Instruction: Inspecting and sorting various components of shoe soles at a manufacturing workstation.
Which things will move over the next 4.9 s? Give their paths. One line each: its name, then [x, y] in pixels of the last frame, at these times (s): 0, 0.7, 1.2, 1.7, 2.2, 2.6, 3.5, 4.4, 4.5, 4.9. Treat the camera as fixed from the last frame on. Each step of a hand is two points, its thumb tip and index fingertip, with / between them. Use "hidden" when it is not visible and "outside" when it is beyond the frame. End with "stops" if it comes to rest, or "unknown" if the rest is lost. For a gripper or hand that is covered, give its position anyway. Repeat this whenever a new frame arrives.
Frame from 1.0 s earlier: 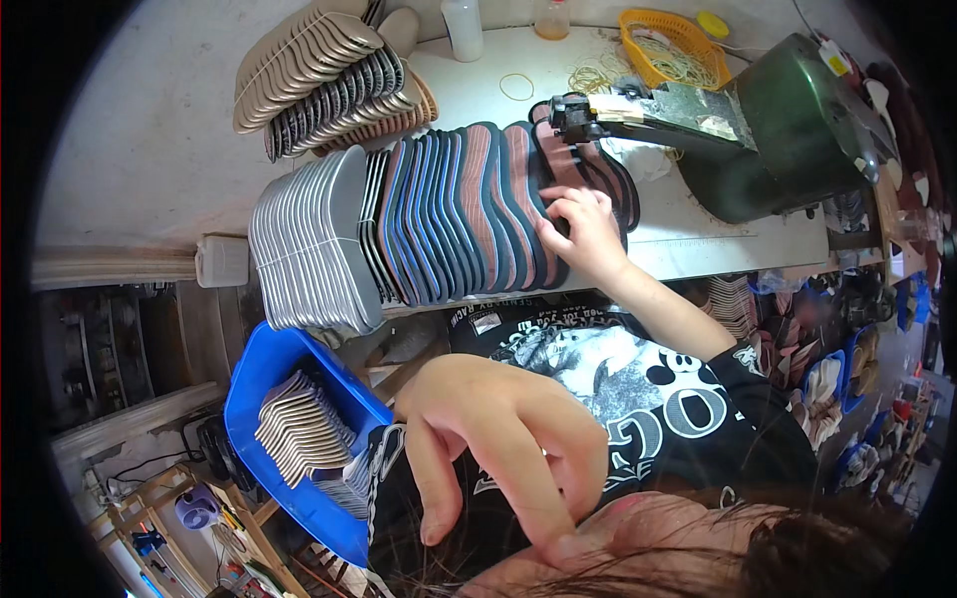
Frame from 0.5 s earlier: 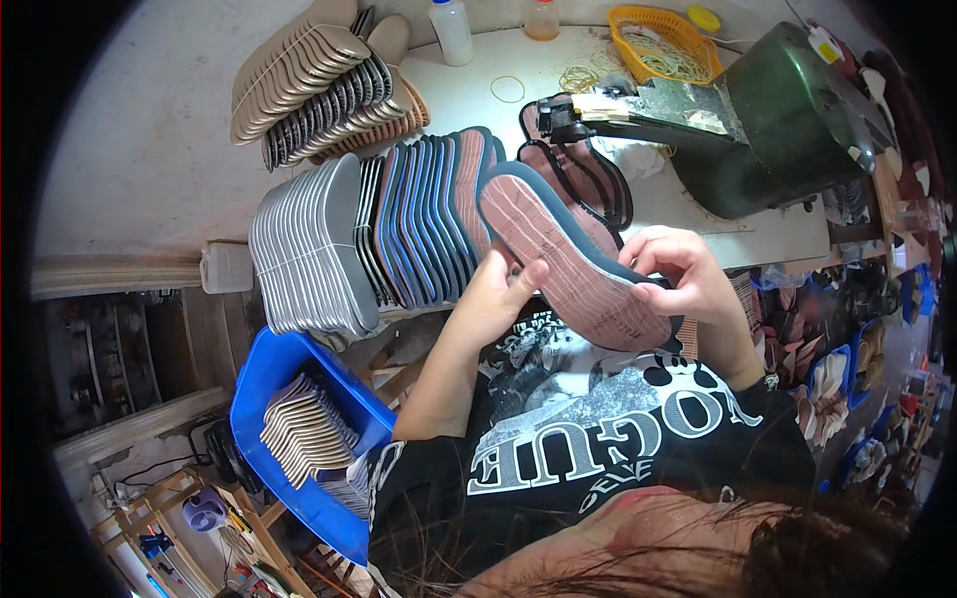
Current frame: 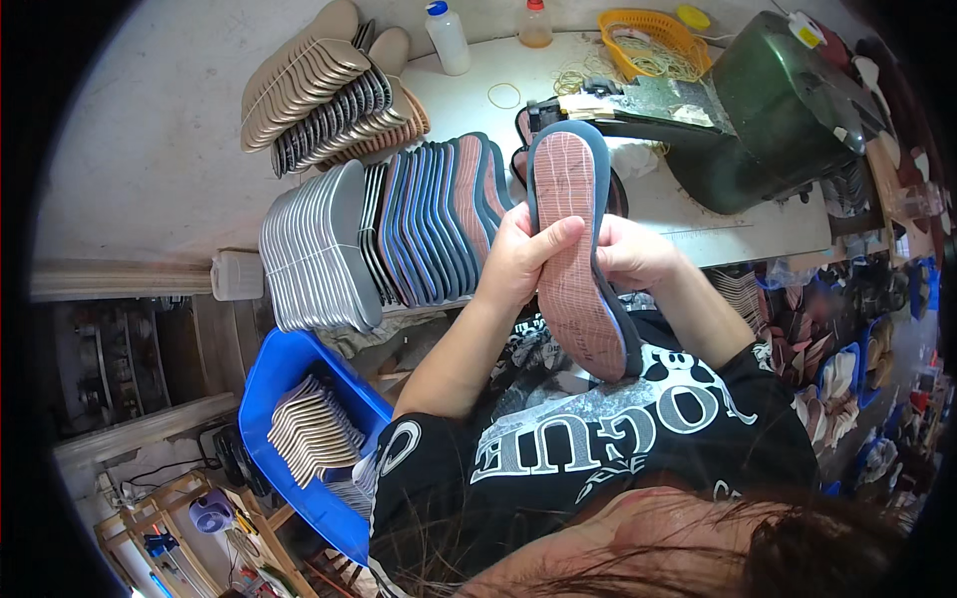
pink insole with dark edging: [576, 251] [527, 170] [569, 136] [551, 130] [540, 109] [513, 113] [574, 163] [556, 111] stops
left hand: [570, 218]/[576, 205] [531, 129]/[518, 115] [569, 83]/[536, 93] [527, 63]/[510, 93] [542, 111]/[532, 97] [544, 104]/[526, 115] [562, 136]/[533, 151] [529, 67]/[505, 89] [529, 71]/[506, 95] [546, 113]/[553, 88]
right hand: [587, 253]/[567, 270] [582, 244]/[568, 243] [613, 187]/[594, 184] [583, 170]/[555, 175] [582, 116]/[548, 126] [580, 110]/[554, 136] [590, 133]/[588, 159] [581, 159]/[560, 157] [578, 153]/[557, 151] [575, 121]/[552, 135]

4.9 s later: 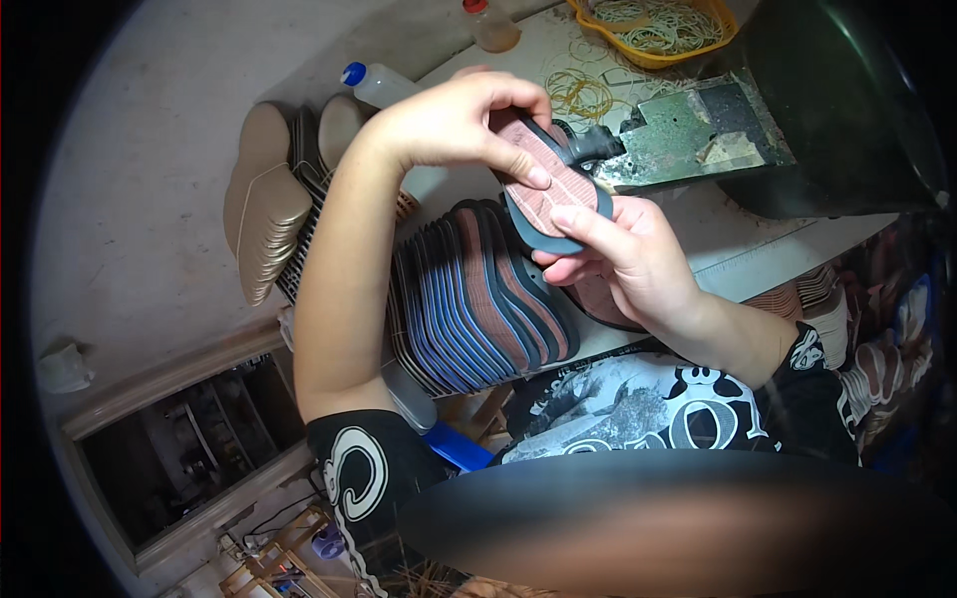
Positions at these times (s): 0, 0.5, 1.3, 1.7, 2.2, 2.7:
pink insole with dark edging: [535, 176] [520, 179] [499, 276] [599, 278] [557, 222] [599, 229]
left hand: [533, 178]/[537, 128] [533, 184]/[515, 142] [548, 197]/[518, 218] [575, 210]/[532, 264] [505, 117]/[504, 163] [520, 280]/[494, 264]
right hand: [567, 208]/[544, 223] [577, 210]/[537, 233] [582, 190]/[553, 216] [631, 313]/[604, 310] [577, 243]/[554, 236] [606, 272]/[602, 232]

